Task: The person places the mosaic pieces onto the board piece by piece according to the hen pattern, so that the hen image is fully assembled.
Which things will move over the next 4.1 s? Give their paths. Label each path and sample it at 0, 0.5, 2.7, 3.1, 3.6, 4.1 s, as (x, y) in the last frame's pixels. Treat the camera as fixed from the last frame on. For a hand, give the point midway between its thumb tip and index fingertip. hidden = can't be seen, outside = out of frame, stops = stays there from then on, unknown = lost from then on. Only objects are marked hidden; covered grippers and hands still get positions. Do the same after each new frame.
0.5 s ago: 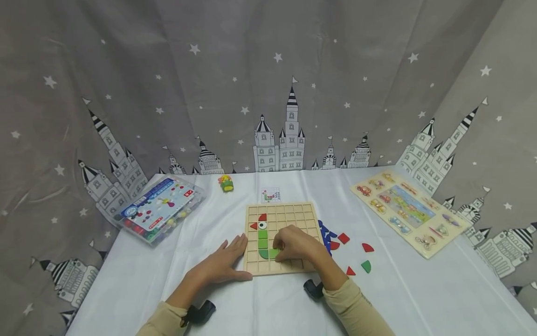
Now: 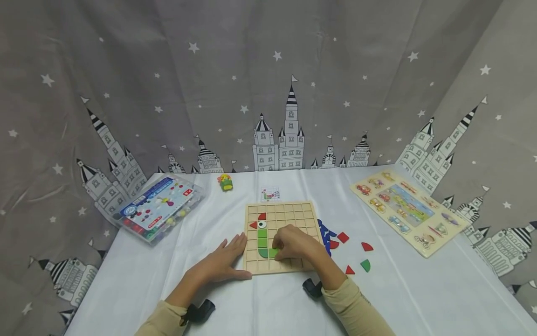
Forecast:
red triangle tile: (349, 271) (349, 271) (349, 270) (346, 267) (339, 265) (325, 259)
right hand: (264, 255) (265, 254) (336, 269) (335, 267) (328, 265) (316, 260)

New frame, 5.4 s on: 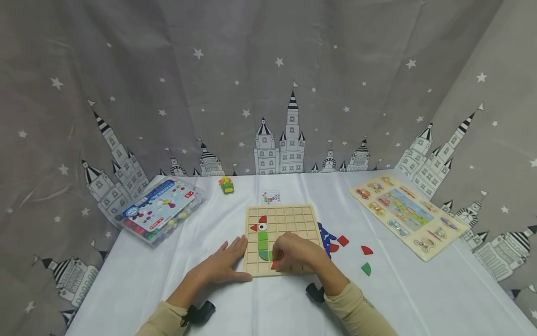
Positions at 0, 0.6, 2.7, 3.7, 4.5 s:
right hand: (267, 266) (266, 270) (282, 269) (320, 264) (351, 267)

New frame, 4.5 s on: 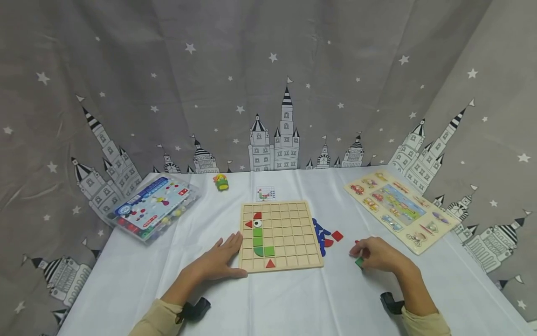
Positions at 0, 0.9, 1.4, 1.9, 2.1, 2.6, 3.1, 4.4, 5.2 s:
green quarter-circle tile: (359, 262) (359, 263) (359, 264) (355, 262) (355, 261) (347, 255) (328, 244) (281, 250) (279, 250)
right hand: (345, 262) (348, 265) (347, 266) (343, 265) (342, 265) (334, 255) (315, 245) (270, 251) (268, 253)

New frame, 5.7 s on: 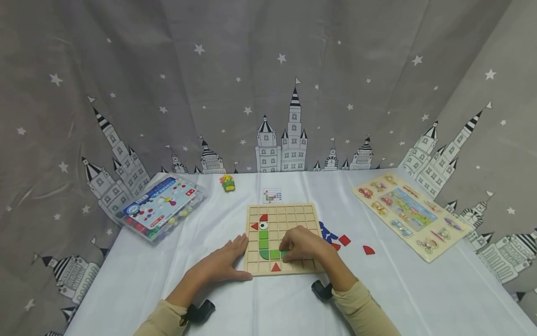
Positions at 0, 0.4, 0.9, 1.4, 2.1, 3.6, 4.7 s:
red quarter-circle tile: (336, 246) (336, 246) hidden hidden (334, 247) (335, 247) (314, 238)
right hand: (272, 255) (271, 255) (284, 246) (313, 244) (324, 248) (327, 250) (303, 240)

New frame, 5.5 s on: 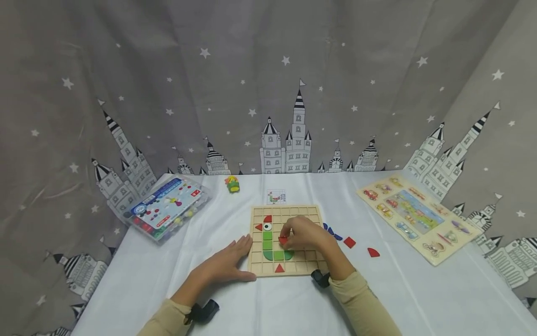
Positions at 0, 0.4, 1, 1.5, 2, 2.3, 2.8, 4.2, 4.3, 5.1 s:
right hand: (273, 244) (267, 246) (268, 247) (267, 245) (268, 246) (273, 243) (289, 238) (339, 243) stops

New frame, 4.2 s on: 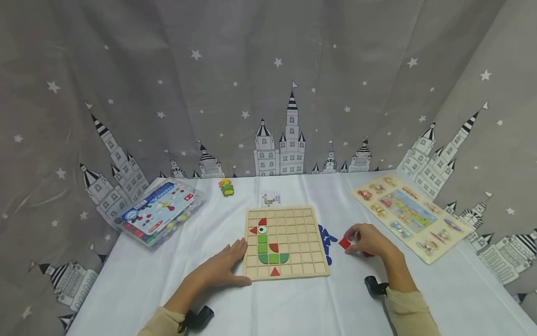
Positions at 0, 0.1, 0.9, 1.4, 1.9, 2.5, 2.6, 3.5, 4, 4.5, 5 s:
red square tile: (345, 243) (344, 242) (345, 239) (338, 238) (319, 236) (296, 239) (292, 240) (284, 247) stops
right hand: (334, 244) (334, 244) (334, 242) (328, 239) (308, 238) (286, 241) (282, 242) (275, 248) (273, 248) (273, 247) (285, 245)

